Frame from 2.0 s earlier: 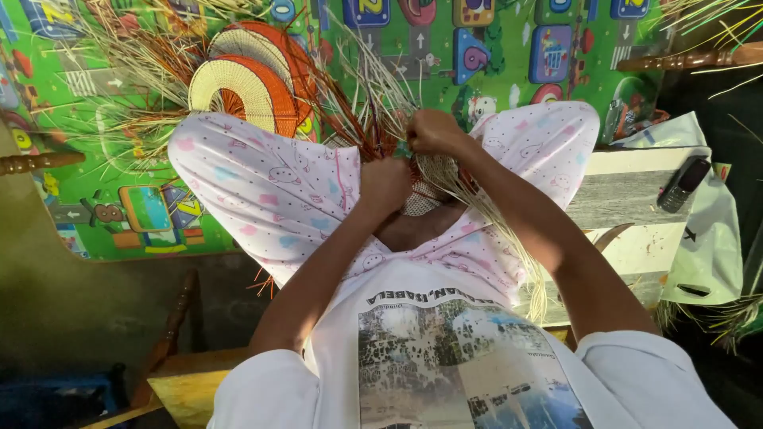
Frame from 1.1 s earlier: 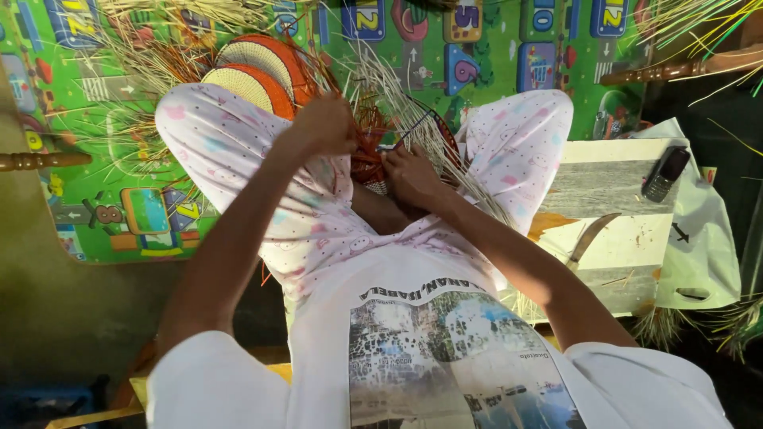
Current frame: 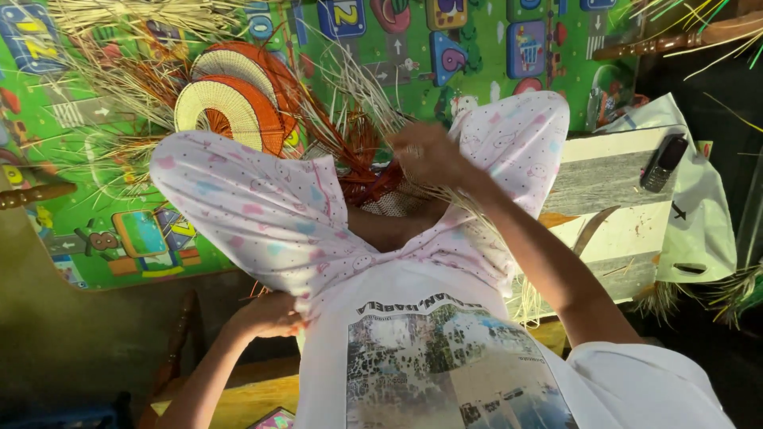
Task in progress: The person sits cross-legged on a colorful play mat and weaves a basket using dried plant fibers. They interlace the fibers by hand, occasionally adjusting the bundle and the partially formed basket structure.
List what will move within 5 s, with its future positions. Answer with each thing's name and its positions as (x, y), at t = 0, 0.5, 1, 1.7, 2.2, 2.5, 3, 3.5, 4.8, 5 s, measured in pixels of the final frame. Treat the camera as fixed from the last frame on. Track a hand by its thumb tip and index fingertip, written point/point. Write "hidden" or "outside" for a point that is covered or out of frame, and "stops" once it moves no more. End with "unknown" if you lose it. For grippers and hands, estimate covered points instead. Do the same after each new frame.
partly woven orange and cream basket with loose fibers: (387, 185) (400, 173) (402, 164) (405, 173) (395, 185) (391, 189) (397, 184) (403, 185) stops
left hand: (261, 249)/(269, 246) (390, 103)/(395, 108) outside (390, 154)/(394, 148) (389, 149)/(392, 155) (389, 151)/(391, 154) (395, 157)/(391, 155) (405, 149)/(397, 156) (408, 142)/(387, 152) (408, 143)/(387, 157)
right hand: (396, 152)/(385, 140) (420, 129)/(418, 128) (419, 115)/(419, 119) (426, 75)/(410, 104) (405, 152)/(398, 144) (409, 160)/(405, 154) (394, 132)/(402, 127) (400, 137)/(412, 117) (401, 144)/(413, 131) (410, 136)/(430, 124)

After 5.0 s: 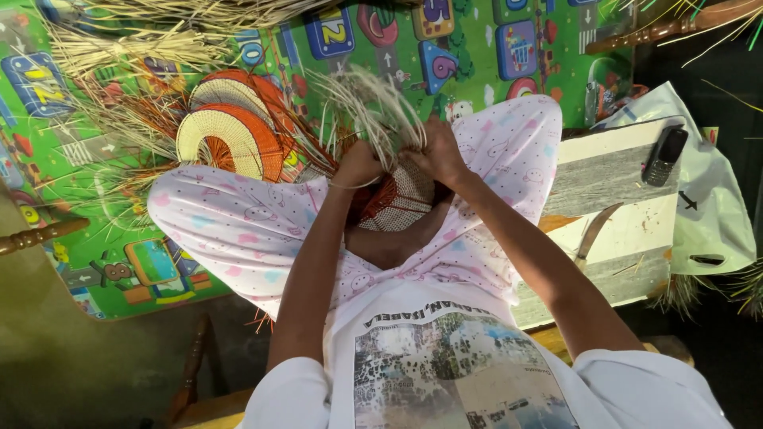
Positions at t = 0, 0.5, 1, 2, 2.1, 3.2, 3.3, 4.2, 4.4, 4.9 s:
left hand: (397, 157)/(378, 172) (388, 161)/(380, 168) (397, 155)/(381, 166) (392, 155)/(378, 163) (390, 158)/(376, 164) (405, 151)/(397, 146) (405, 150)/(399, 142) (400, 137)/(396, 139) (400, 137)/(396, 135) (403, 150)/(398, 146)
right hand: (397, 151)/(415, 138) (407, 170)/(408, 158) (400, 161)/(404, 142) (396, 159)/(402, 127) (402, 162)/(407, 132) (402, 159)/(402, 136) (403, 141)/(406, 121) (398, 146)/(398, 136) (397, 141)/(395, 129) (405, 140)/(401, 138)

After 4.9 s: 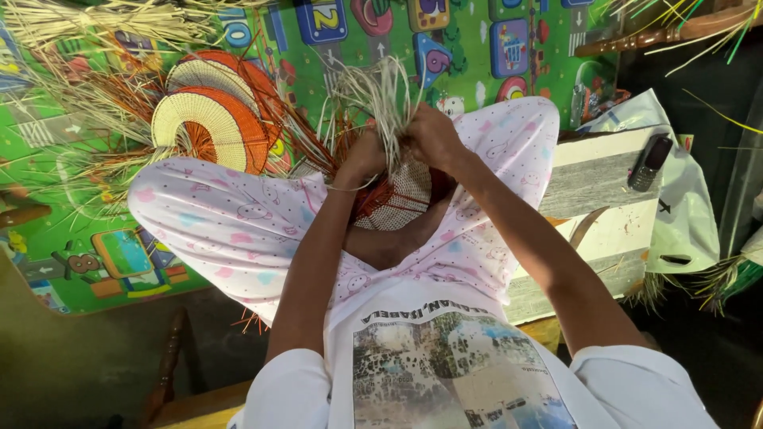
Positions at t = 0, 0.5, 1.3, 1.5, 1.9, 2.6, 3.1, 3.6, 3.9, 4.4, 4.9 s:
left hand: (405, 150)/(399, 144) (405, 143)/(389, 133) (395, 156)/(380, 151) (395, 153)/(380, 148) (398, 145)/(383, 143) (390, 145)/(378, 145) (396, 147)/(381, 147) (367, 118)/(367, 137) (340, 83)/(329, 84) (283, 61)/(279, 57) (198, 8)/(115, 31)
right hand: (406, 138)/(403, 136) (409, 149)/(409, 138) (403, 143)/(404, 136) (409, 155)/(411, 146) (397, 128)/(396, 118) (409, 136)/(411, 132) (403, 132)/(401, 131) (380, 168)/(385, 134) (442, 147)/(439, 142) (515, 139)/(504, 156) (537, 159)/(511, 187)

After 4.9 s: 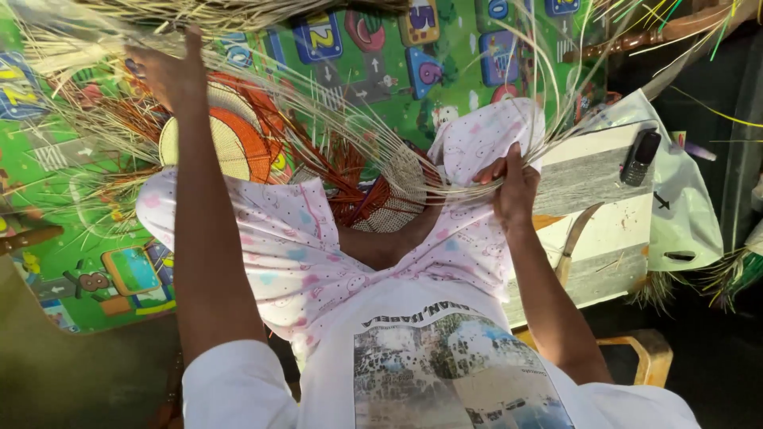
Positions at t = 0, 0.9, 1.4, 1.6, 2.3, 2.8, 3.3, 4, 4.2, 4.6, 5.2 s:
left hand: (196, 26)/(121, 50) (438, 204)/(428, 144) (399, 153)/(406, 143) (395, 145)/(390, 132) (392, 132)/(393, 122) (406, 129)/(402, 140) (395, 121)/(392, 120) (405, 128)/(402, 127) (403, 126)/(393, 127) (398, 124)/(396, 130) (401, 130)/(402, 132)
right hand: (515, 147)/(492, 176) (571, 208)/(586, 193) (449, 219)/(444, 204) (458, 219)/(460, 204) (407, 126)/(411, 128) (432, 91)/(425, 97) (391, 149)/(397, 134) (481, 32)/(455, 56) (395, 152)/(394, 134) (403, 128)/(398, 129) (507, 19)/(502, 60)

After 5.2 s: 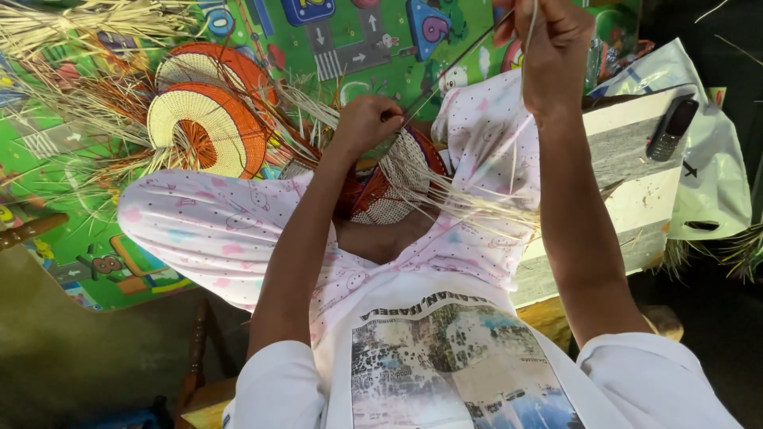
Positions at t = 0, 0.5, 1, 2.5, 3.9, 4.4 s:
partly woven orange and cream basket with loose fibers: (396, 181) (398, 183) (390, 197) (378, 191) (380, 203) (380, 186)
left hand: (401, 116)/(402, 118) (398, 120)/(390, 122) (352, 230)/(350, 226) (425, 246)/(403, 228) (377, 168)/(370, 178) (362, 175)/(357, 191)
right hand: outside/(518, 46) (411, 126)/(396, 115) (376, 138)/(383, 92) (402, 127)/(394, 125) (384, 163)/(378, 144) (383, 199)/(366, 171)

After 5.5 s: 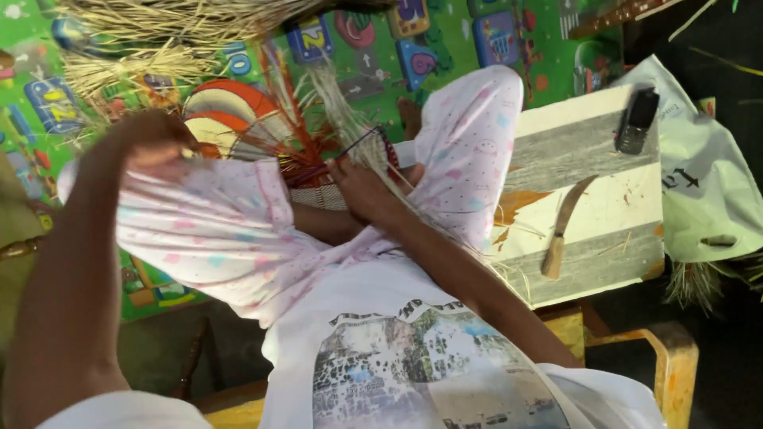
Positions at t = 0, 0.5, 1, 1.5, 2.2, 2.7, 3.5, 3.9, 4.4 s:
partly woven orange and cream basket with loose fibers: (340, 173) (323, 163) (312, 159) (316, 161) (332, 148) (332, 148) (322, 146) (330, 169) (336, 178)
left hand: (193, 141)/(201, 145) (199, 246)/(199, 260) (239, 147)/(240, 140) (143, 68)/(148, 60) (326, 54)/(330, 62) (293, 54)/(300, 69) (333, 138)/(334, 128) (329, 149)/(329, 145) (307, 161)/(308, 156)
right hand: (350, 185)/(327, 158) (335, 182)/(314, 156) (303, 155)/(309, 152) (345, 136)/(353, 146) (376, 119)/(373, 123) (364, 104)/(368, 108) outside (324, 120)/(331, 135) (348, 155)/(350, 161)

